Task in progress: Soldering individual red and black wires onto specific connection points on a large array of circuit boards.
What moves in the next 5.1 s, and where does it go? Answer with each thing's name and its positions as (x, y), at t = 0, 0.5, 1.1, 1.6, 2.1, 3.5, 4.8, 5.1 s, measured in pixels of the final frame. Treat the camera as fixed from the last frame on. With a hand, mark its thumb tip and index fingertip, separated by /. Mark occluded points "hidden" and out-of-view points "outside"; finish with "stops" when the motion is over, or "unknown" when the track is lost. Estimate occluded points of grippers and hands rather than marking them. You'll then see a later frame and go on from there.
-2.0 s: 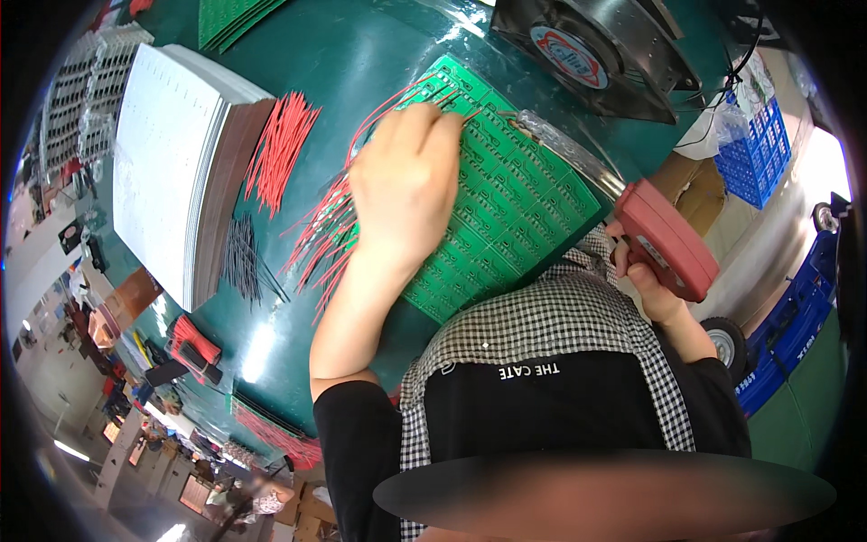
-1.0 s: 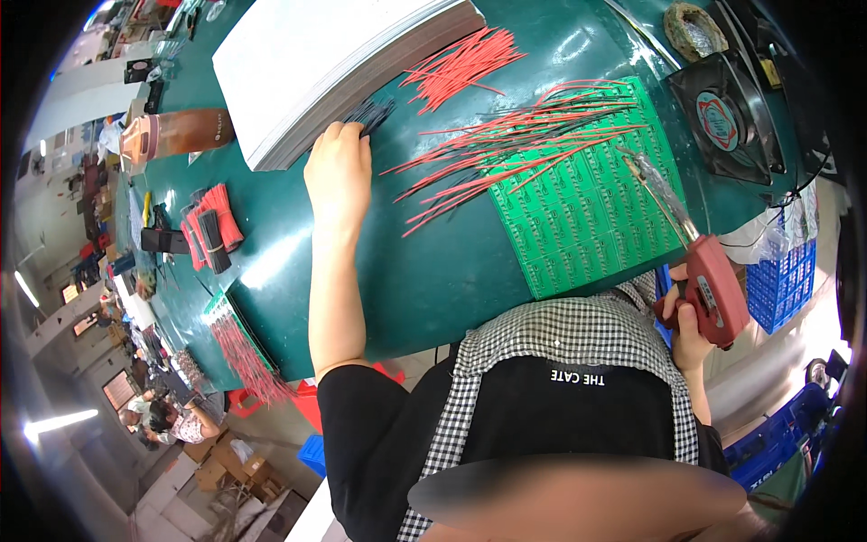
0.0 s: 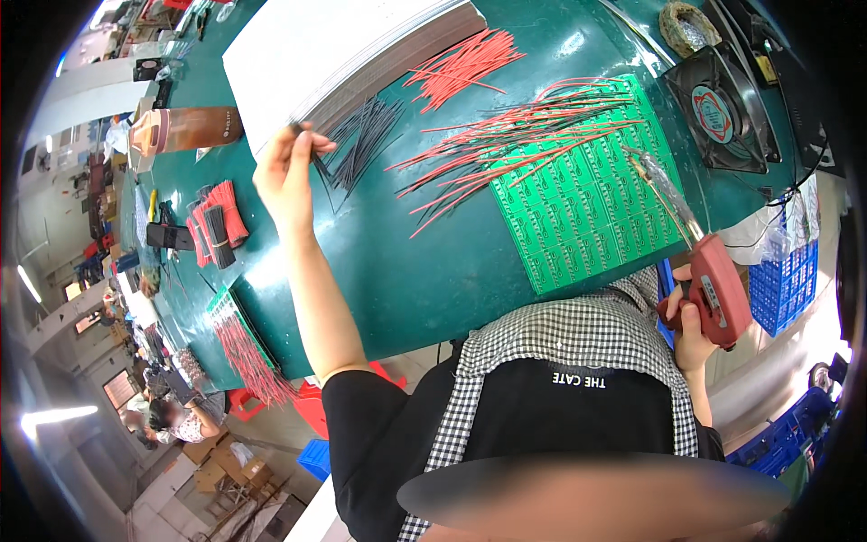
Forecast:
red soldering gun: (714, 275) (714, 275) (679, 261) (616, 281) (689, 264) (704, 241) (661, 221) (641, 244)
small bunch of black wires: (314, 156) (313, 190) (549, 285) (549, 298) (384, 224) (474, 237) (587, 270) (575, 301)
left hand: (317, 135)/(321, 126) (299, 188)/(299, 178) (563, 281)/(571, 285) (574, 287)/(580, 289) (383, 228)/(386, 219) (475, 240)/(483, 235) (605, 267)/(614, 252) (608, 287)/(613, 263)
right hand: (686, 305)/(692, 266) (687, 303)/(694, 265) (654, 289)/(682, 232) (621, 295)/(631, 253) (659, 276)/(691, 234) (648, 289)/(665, 238) (626, 270)/(637, 225) (617, 279)/(633, 197)

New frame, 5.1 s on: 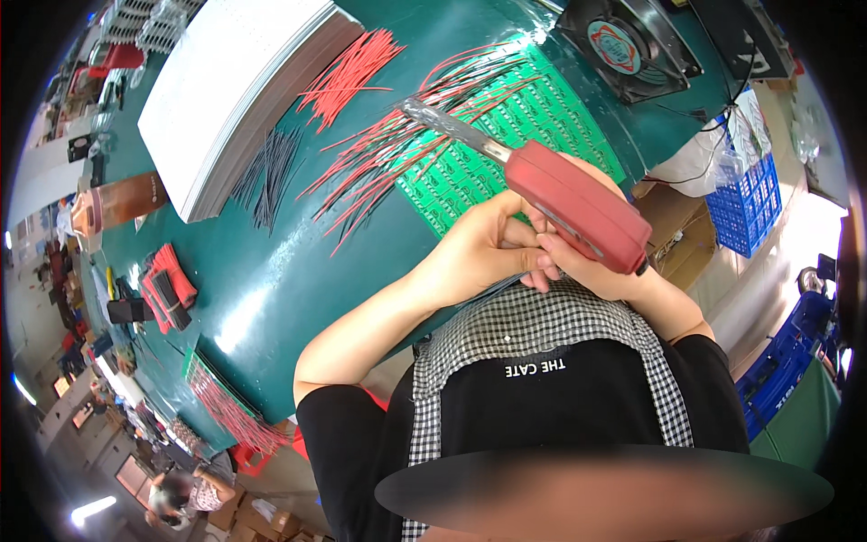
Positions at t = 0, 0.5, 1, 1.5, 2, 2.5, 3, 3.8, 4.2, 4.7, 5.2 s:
red soldering gun: (566, 199) (631, 213) (587, 229) (597, 242) (583, 247) (599, 246) (618, 242) (608, 230) (599, 238) (609, 243) (607, 232)
small bunch of black wires: (512, 278) (449, 217) hidden hidden hidden hidden hidden hidden hidden hidden hidden
left hand: (546, 254)/(545, 228) (431, 233)/(442, 214) (394, 223)/(403, 199) (399, 228)/(409, 204) (403, 227)/(409, 201) (403, 227)/(403, 202) (402, 225)/(404, 201) (411, 213)/(423, 187) (413, 213)/(424, 186) (410, 215)/(416, 190) (424, 207)/(432, 183)
right hand: (549, 243)/(546, 154) (590, 260)/(587, 189) (558, 275)/(551, 207) (572, 287)/(565, 236) (563, 287)/(558, 219) (572, 287)/(569, 234) (581, 290)/(580, 216) (586, 274)/(576, 210) (577, 280)/(574, 220) (578, 286)/(582, 220) (587, 269)/(578, 210)

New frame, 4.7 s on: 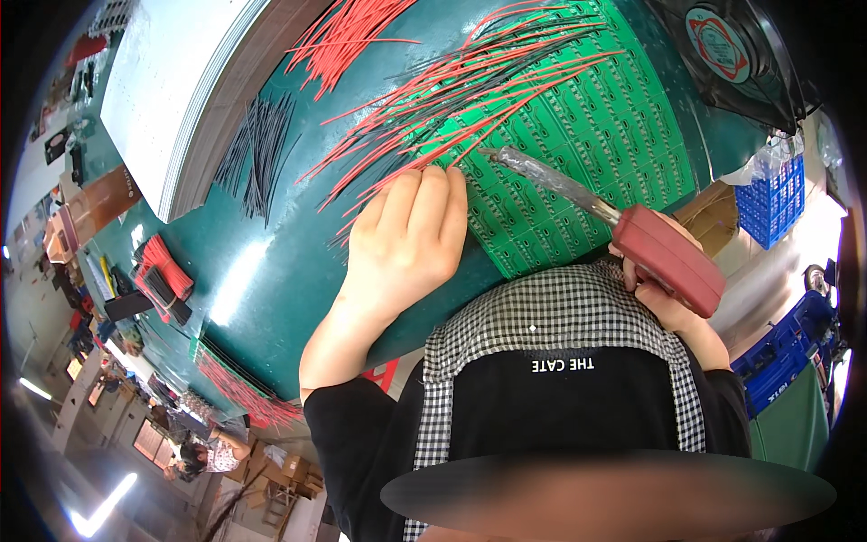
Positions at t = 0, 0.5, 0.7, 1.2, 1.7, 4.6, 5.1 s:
red soldering gun: (658, 253) (660, 243) (655, 245) (648, 249) (659, 243) (663, 227) (648, 227)
left hand: (439, 202)/(447, 173) (456, 193)/(468, 166) (454, 188)/(473, 157) (455, 187)/(464, 159) (428, 196)/(447, 169) unknown
right hand: (620, 295)/(632, 219) (635, 284)/(629, 206) (622, 283)/(628, 218) (620, 290)/(629, 218) (629, 289)/(626, 218) (644, 278)/(624, 204) (633, 277)/(611, 216)

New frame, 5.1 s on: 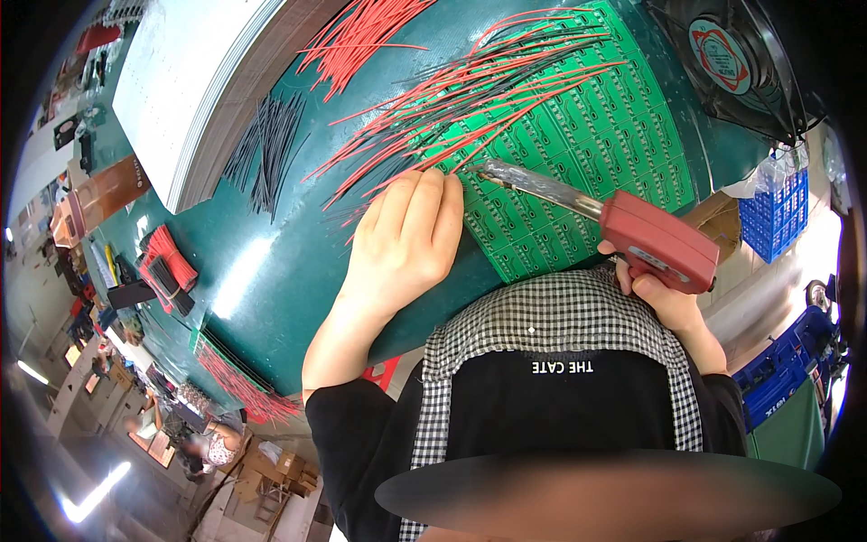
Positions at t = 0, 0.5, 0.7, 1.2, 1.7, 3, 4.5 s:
red soldering gun: (649, 237) (651, 240) (656, 242) (669, 248) (679, 248) (661, 255) (663, 256)
right hand: (632, 286)/(612, 225) (624, 290)/(617, 212) (630, 291)/(624, 208) (638, 295)/(636, 208) (650, 290)/(645, 211) (627, 297)/(644, 226) (629, 288)/(654, 222)

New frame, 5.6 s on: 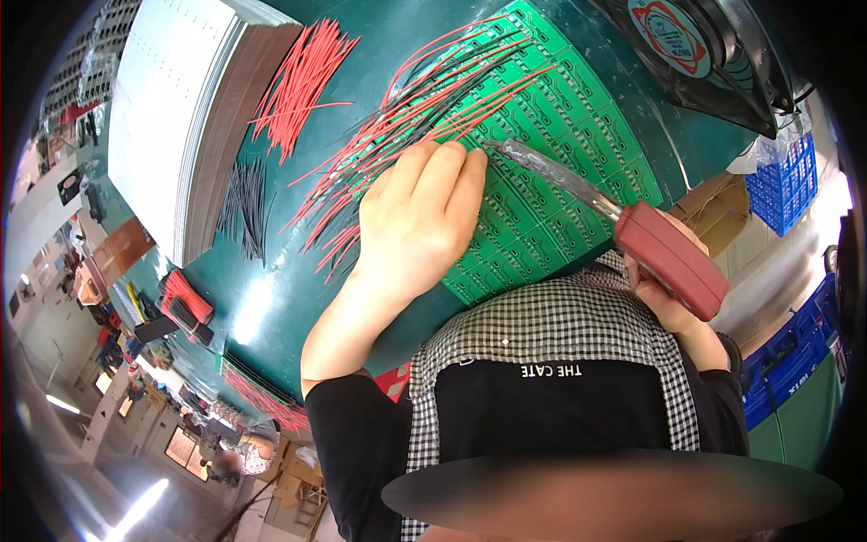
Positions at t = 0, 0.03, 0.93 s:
red soldering gun: (660, 253) (660, 253) (682, 244)
left hand: (457, 181)/(476, 155) (458, 182)/(476, 155) (467, 167)/(489, 134)
right hand: (627, 266)/(638, 221) (628, 266)/(638, 221) (650, 282)/(652, 201)

